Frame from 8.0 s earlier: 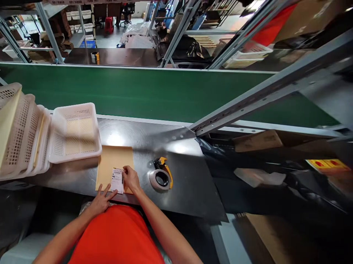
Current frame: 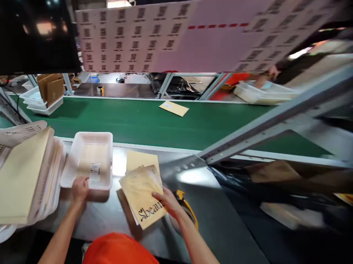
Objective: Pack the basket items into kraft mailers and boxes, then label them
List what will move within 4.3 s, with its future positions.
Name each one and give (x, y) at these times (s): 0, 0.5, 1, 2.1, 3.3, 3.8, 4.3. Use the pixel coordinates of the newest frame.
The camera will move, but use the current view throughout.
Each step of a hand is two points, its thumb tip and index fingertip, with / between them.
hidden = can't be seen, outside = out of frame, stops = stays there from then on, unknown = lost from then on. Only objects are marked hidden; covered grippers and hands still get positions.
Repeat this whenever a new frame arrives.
tan sbeauty envelope: (145, 195) (126, 202) (138, 177) (145, 190) stops
flat white product packets: (132, 210) (126, 223) (124, 211) hidden (114, 240) (123, 226) (125, 220)
left hand: (85, 182)/(90, 181) (112, 214)/(112, 208) (111, 220)/(109, 203) unknown
right hand: (152, 192)/(149, 188) (134, 196)/(136, 189) (152, 176)/(150, 175) (128, 215)/(129, 196) (125, 234)/(123, 222) (130, 236)/(125, 220) (130, 226)/(124, 212)

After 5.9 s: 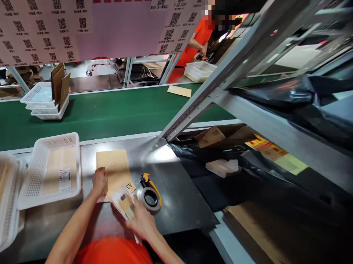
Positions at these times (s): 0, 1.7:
tan sbeauty envelope: (120, 183) (102, 185)
flat white product packets: (125, 205) (123, 230)
left hand: (105, 175)/(105, 171) (103, 206)/(104, 207)
right hand: (130, 224)/(131, 193) (135, 250)/(127, 224)

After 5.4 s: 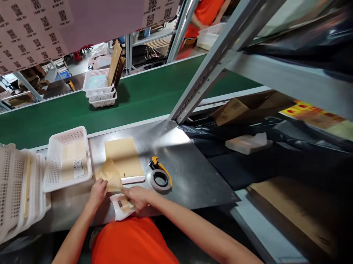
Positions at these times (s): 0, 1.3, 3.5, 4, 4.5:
tan sbeauty envelope: (109, 176) (105, 189) (119, 188) (118, 199) (114, 199)
left hand: (105, 185)/(109, 184) (123, 200)/(125, 195) (113, 215)/(110, 193) (107, 215)/(105, 206) (103, 204)/(99, 205)
right hand: (137, 214)/(122, 196) (127, 208)/(123, 193) unknown

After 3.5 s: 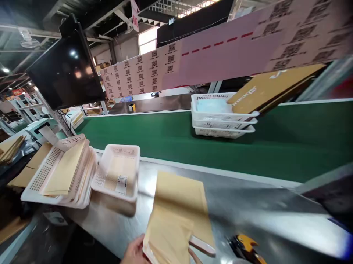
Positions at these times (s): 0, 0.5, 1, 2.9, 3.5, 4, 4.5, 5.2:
kraft bubble mailer with white flap: (182, 205) (182, 205) (182, 205) (182, 205) (175, 216) (169, 224) (163, 235) (163, 231)
tan sbeauty envelope: (168, 237) (163, 251) (159, 245) outside outside hidden hidden hidden
left hand: outside/(152, 234) (147, 257)/(143, 244) (146, 240)/(139, 236) (173, 218)/(178, 224) unknown

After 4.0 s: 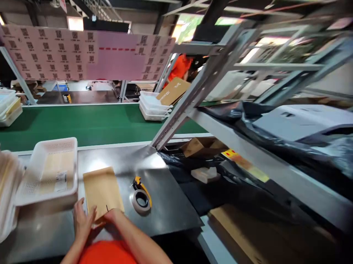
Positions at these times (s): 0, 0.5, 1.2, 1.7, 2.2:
kraft bubble mailer with white flap: (103, 193) (99, 203) (99, 201) (96, 202) (98, 205)
left hand: (94, 205)/(91, 204) (81, 212)/(82, 214) (84, 222)/(84, 224) (80, 217)/(79, 219) (77, 249)/(83, 231)

